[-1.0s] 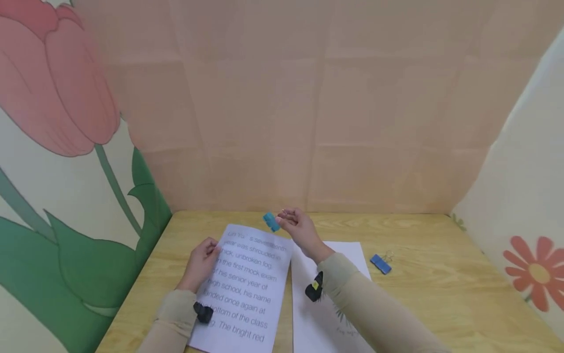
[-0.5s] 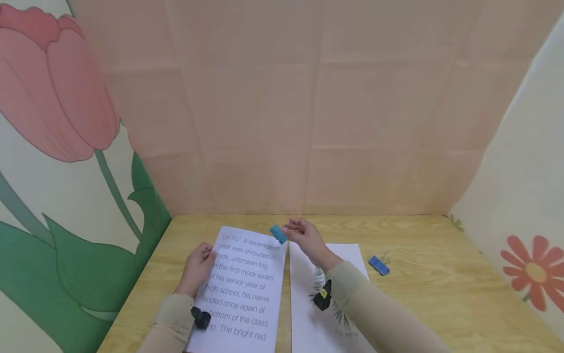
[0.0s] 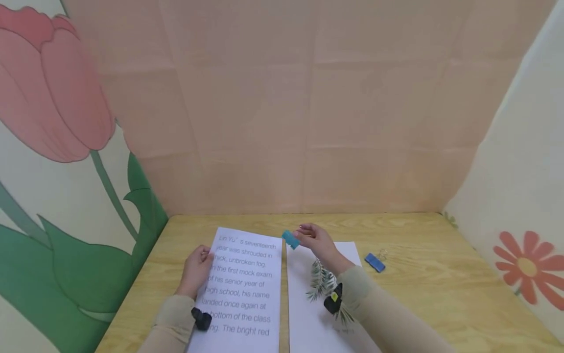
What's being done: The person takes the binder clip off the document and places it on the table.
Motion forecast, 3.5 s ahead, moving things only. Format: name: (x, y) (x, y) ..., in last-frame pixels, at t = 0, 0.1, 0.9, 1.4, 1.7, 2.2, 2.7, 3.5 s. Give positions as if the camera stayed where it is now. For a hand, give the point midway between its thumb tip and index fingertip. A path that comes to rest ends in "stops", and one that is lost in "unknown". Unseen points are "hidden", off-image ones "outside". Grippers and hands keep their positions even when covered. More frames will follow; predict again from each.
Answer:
teal binder clip: (291, 239) (296, 240) (326, 251) (335, 255) (340, 257) (358, 265) (365, 270) (372, 273)
right hand: (307, 229) (312, 230) (344, 244) (353, 247) (359, 249) (375, 256) (383, 260) (390, 261)

